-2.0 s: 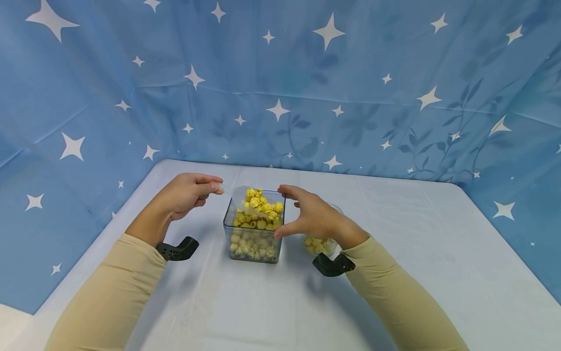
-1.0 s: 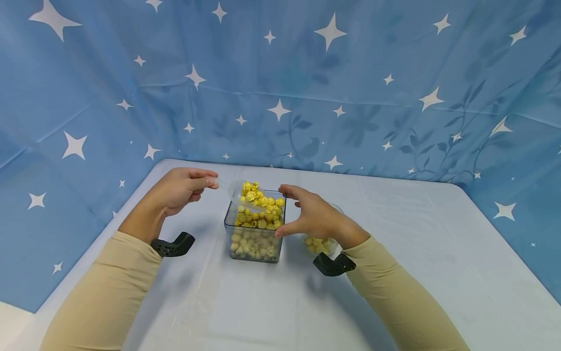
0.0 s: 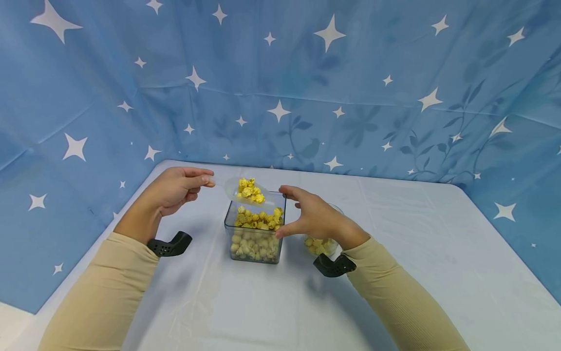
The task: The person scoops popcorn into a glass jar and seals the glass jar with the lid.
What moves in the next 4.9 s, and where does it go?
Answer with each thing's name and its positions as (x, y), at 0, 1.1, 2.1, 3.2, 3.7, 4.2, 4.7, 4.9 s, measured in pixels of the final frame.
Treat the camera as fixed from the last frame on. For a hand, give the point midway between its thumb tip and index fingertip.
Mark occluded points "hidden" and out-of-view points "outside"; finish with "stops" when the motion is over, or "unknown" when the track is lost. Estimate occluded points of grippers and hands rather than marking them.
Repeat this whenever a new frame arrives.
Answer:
translucent plastic scoop: (245, 193) (274, 192) (302, 200) (303, 200) (302, 197) (283, 187) (247, 184) (238, 185)
left hand: (214, 176) (244, 173) (280, 176) (284, 176) (282, 174) (258, 165) (220, 159) (215, 159)
right hand: (280, 210) (330, 209) (332, 218) (333, 219) (333, 219) (334, 213) (308, 204) (296, 205)

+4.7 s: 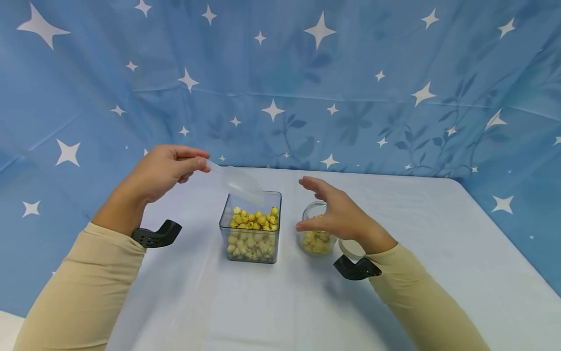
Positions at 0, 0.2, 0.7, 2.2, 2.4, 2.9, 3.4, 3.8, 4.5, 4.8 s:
translucent plastic scoop: (240, 184) (232, 185) (227, 189) (241, 212) (243, 213) (247, 216) (250, 215) (251, 214) (250, 210) (248, 208)
left hand: (212, 160) (208, 160) (216, 162) (235, 188) (239, 191) (243, 194) (238, 190) (238, 190) (227, 188) (225, 187)
right hand: (302, 202) (290, 204) (272, 209) stops

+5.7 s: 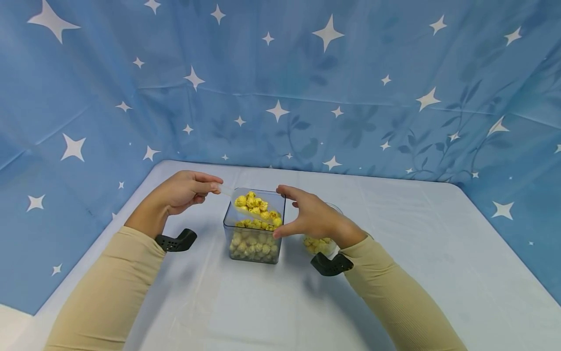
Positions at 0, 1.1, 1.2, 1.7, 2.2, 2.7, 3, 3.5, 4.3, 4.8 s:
translucent plastic scoop: (248, 205) (248, 210) (248, 208) (246, 198) (250, 188) (275, 187) (289, 192) (300, 198) (299, 196) (293, 192)
left hand: (223, 184) (225, 187) (224, 186) (219, 177) (222, 170) (244, 169) (258, 172) (273, 175) (280, 171) (271, 170)

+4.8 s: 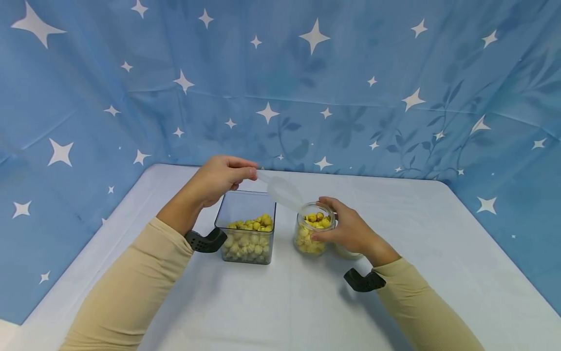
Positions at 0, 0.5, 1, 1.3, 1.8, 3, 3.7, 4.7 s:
translucent plastic scoop: (283, 191) (258, 188) (242, 190) (235, 199) (242, 208) stops
round beige jar lid: (348, 251) (348, 251) (348, 251) (348, 251) (348, 251) (348, 251) (350, 245) (344, 217)
left hand: (261, 170) (235, 164) (216, 169) (213, 176) (224, 185) (321, 216) stops
right hand: (318, 216) (318, 216) (318, 217) (318, 217) (319, 217) (355, 235) (352, 240) (342, 212)

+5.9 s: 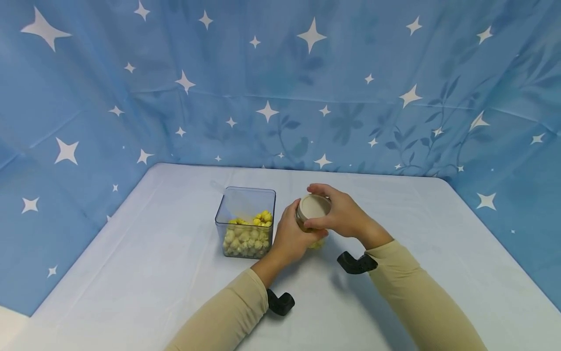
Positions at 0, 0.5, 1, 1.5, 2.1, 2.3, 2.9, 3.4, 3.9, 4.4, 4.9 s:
right hand: (310, 204) (320, 207) (320, 206) (320, 206) (321, 206) (321, 206) (321, 206) (335, 211) (323, 215) stops

